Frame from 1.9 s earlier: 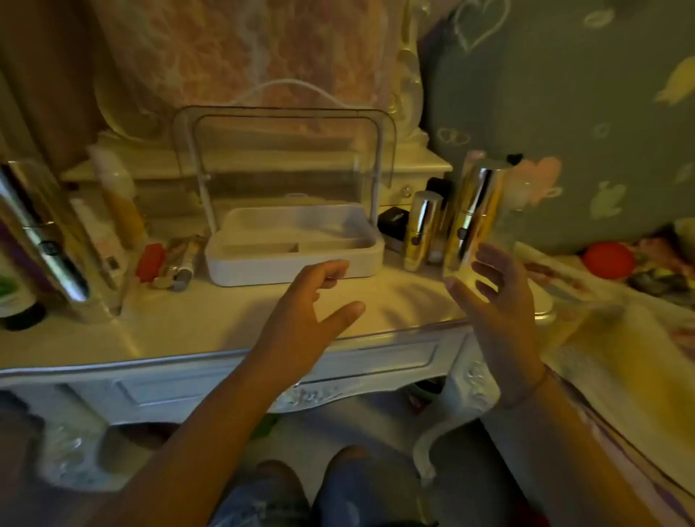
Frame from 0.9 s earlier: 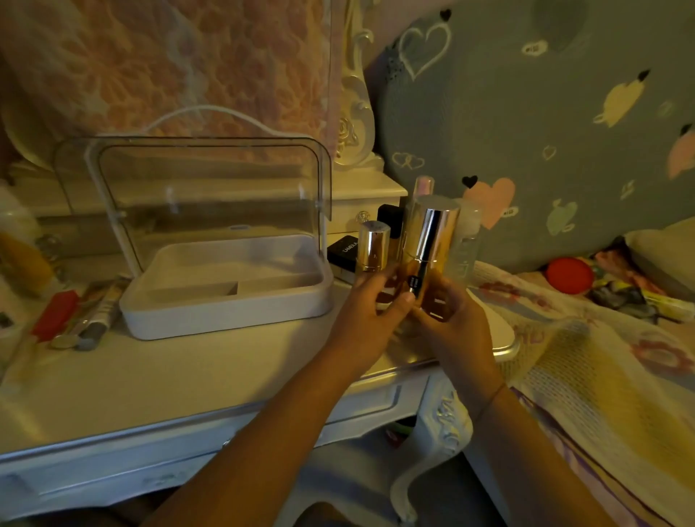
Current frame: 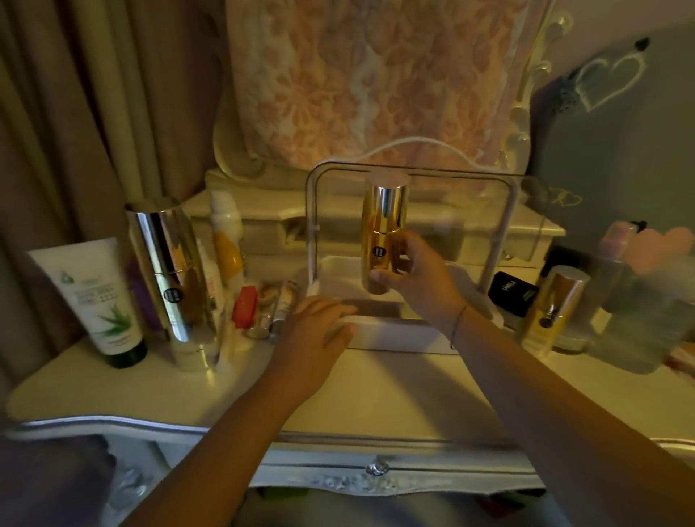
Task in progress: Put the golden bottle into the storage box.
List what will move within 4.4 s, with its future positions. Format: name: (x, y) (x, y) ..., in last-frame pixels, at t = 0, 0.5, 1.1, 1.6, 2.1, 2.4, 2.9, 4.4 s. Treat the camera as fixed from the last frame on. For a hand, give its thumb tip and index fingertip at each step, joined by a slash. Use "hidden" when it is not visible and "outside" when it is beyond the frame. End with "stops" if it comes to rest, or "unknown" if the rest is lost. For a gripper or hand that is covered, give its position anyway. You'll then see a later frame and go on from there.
tall golden bottle: (174, 288) (174, 288) (174, 288) (175, 277) (298, 252) (371, 248) (347, 241) (342, 237)
left hand: (348, 322)/(356, 304) (348, 320)/(359, 301) (262, 329)/(264, 317) (179, 338)/(155, 301) (243, 320)/(254, 283) (316, 291)/(318, 267) (341, 302)/(332, 271) (340, 302)/(316, 270)
right hand: (368, 272)/(380, 243) (366, 277)/(374, 248) (347, 285)/(367, 262) (165, 322)/(182, 288) (280, 308)/(288, 263) (351, 291)/(360, 250) (331, 266)/(342, 240) (343, 266)/(401, 231)

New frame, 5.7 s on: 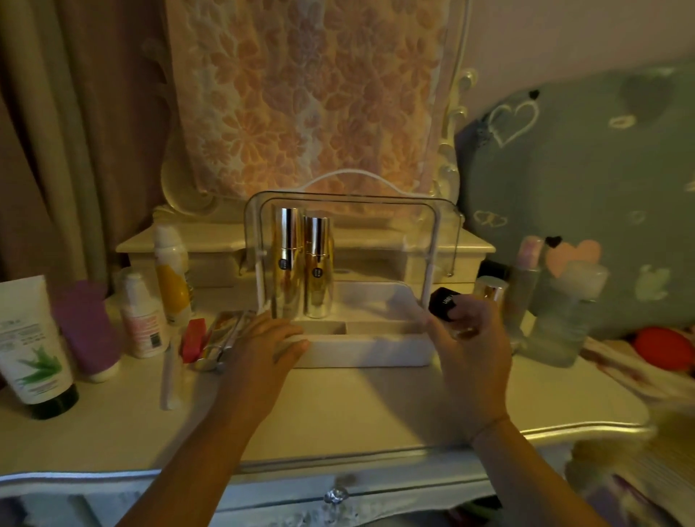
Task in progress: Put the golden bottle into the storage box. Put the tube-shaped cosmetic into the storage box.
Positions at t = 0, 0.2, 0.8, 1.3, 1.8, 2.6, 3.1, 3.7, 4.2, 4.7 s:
short golden bottle: (489, 293) (489, 293) (486, 317) (348, 272) (319, 286) (301, 295) stops
small white cosmetic tube: (233, 337) (233, 337) (233, 337) (233, 337) (233, 337) (233, 337) (233, 337) (233, 337) (220, 343) (298, 318)
left hand: (301, 340)/(306, 328) (299, 342)/(306, 330) (307, 345)/(286, 313) (314, 345)/(262, 301) (315, 344)/(262, 295) (315, 342)/(272, 296) (198, 374)/(156, 356) (243, 347)/(223, 326) (199, 356)/(198, 364) (254, 354)/(265, 364)
right hand: (422, 314)/(449, 299) (464, 317)/(506, 302) (463, 326)/(481, 302) (334, 284)/(346, 260) (305, 304)/(322, 279) (318, 332)/(328, 315) (330, 342)/(332, 337) (332, 340)/(335, 335) (328, 341)/(332, 334) (294, 316)/(285, 313)

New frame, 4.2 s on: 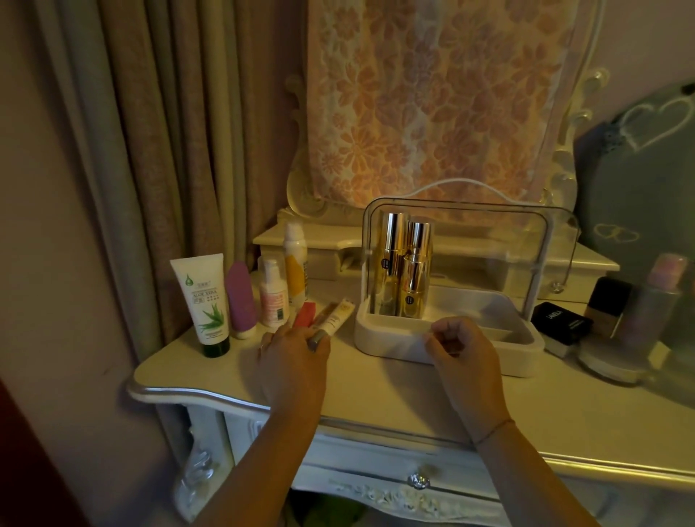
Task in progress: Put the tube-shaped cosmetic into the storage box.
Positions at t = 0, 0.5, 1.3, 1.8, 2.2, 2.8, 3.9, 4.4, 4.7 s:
small white cosmetic tube: (332, 322) (404, 306) (387, 265) (382, 276) stops
shiny rose-gold cosmetic tube: (323, 321) (323, 321) (323, 321) (323, 321) (323, 321) hidden (330, 293) (358, 301) (384, 303)
left hand: (317, 329)/(314, 336) (363, 332)/(372, 342) (382, 317)/(363, 300) (381, 315)/(360, 296) (381, 316)/(361, 296) (361, 316)/(351, 301) (329, 309)/(327, 305) (359, 324)/(357, 317) (384, 329)/(384, 319)
right hand: (425, 334)/(430, 328) (399, 305)/(392, 301) (377, 264)/(386, 258) (389, 248)/(385, 245) (395, 245)/(395, 235) (436, 322)/(441, 316) (434, 322)/(437, 317) (385, 296)/(382, 295) (392, 291)/(388, 304)

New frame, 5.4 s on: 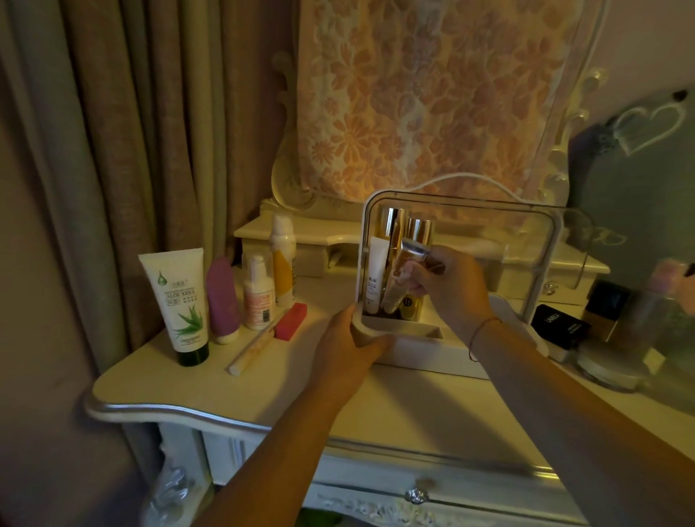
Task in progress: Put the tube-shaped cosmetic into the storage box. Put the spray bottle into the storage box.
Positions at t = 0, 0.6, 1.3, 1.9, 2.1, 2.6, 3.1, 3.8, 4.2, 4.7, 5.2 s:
shiny rose-gold cosmetic tube: (402, 276) (393, 281) stops
wide clear bottle with white cap: outside outside outside outside outside outside outside outside (671, 326) (493, 267) (483, 283)
right hand: (407, 262)/(407, 261) (405, 247)/(407, 246) (400, 246)/(411, 243) (384, 243)/(399, 238) (384, 246)/(400, 242) (517, 323)/(531, 312) (679, 369)/outside (666, 360)/outside (598, 348)/(654, 321) (455, 285)/(489, 265) (463, 302)/(495, 288)

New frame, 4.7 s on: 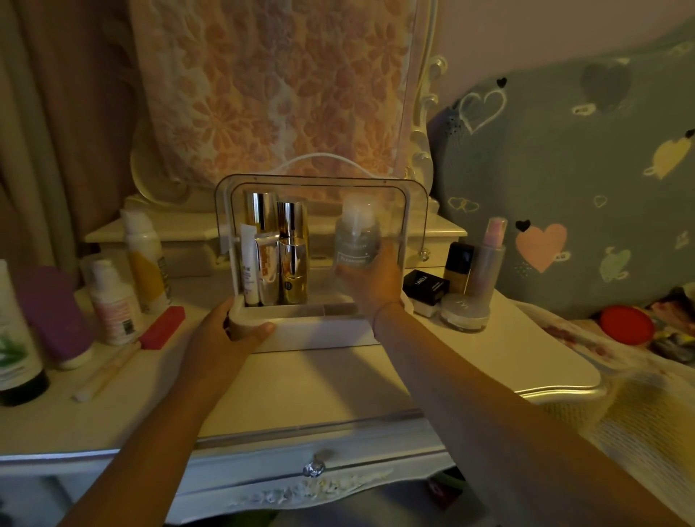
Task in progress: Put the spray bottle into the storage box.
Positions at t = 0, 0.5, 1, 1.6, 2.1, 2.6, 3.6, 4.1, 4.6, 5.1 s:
wide clear bottle with white cap: (357, 241) (359, 258) (363, 260) (370, 260) (369, 255) stops
spray bottle with pink cap: (485, 266) (485, 266) (485, 266) (485, 266) (485, 266) (485, 266) (429, 274) (334, 249) (326, 253) (323, 251)
left hand: (268, 322)/(240, 292) (269, 321)/(245, 291) (352, 290)/(327, 256) (379, 268)/(358, 256) (376, 266)/(353, 254) (334, 331)/(337, 309) (315, 331)/(327, 308) (290, 327)/(297, 308) stops
right hand: (329, 263)/(358, 240) (345, 278)/(374, 261) (391, 334)/(390, 305) (398, 322)/(393, 304) (398, 321)/(393, 302) (474, 279)/(497, 270) (405, 303)/(418, 270) (319, 262)/(333, 245) (315, 273)/(330, 268) (322, 274)/(333, 281)

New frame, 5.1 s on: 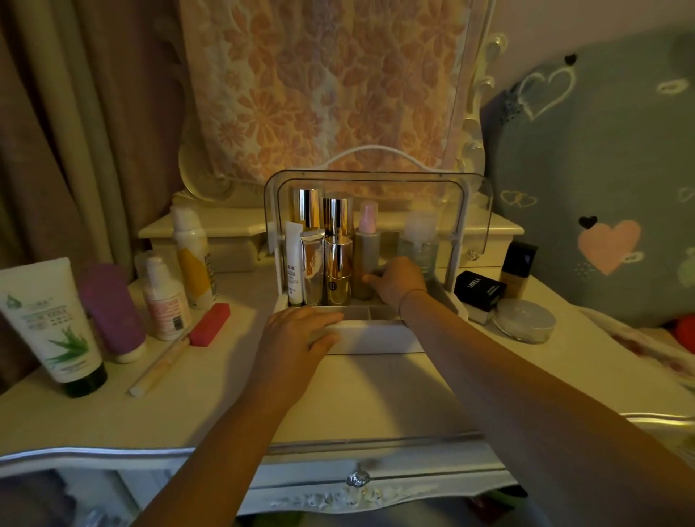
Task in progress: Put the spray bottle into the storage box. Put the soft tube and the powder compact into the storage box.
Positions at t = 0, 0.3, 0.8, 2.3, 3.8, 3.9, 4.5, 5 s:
foundation bottle with black cap: (516, 268) (516, 268) (513, 270) (382, 275) stops
white aloe vera tube: (51, 325) (51, 325) (51, 325) (51, 325) (22, 339) outside (391, 290) (437, 244)
left hand: (335, 329)/(341, 306) (334, 329)/(341, 309) (332, 330)/(337, 309) (334, 329)/(339, 306) (101, 352)/(70, 347) (87, 351)/(58, 347) (400, 327)/(381, 289) (402, 277)/(375, 240)
right hand: (365, 273)/(375, 280) (422, 295)/(422, 290) (503, 273)/(525, 259) (379, 280)/(381, 262) (377, 375)/(373, 353) (377, 373)/(372, 353) (399, 296)/(390, 280) (427, 258)/(431, 250)

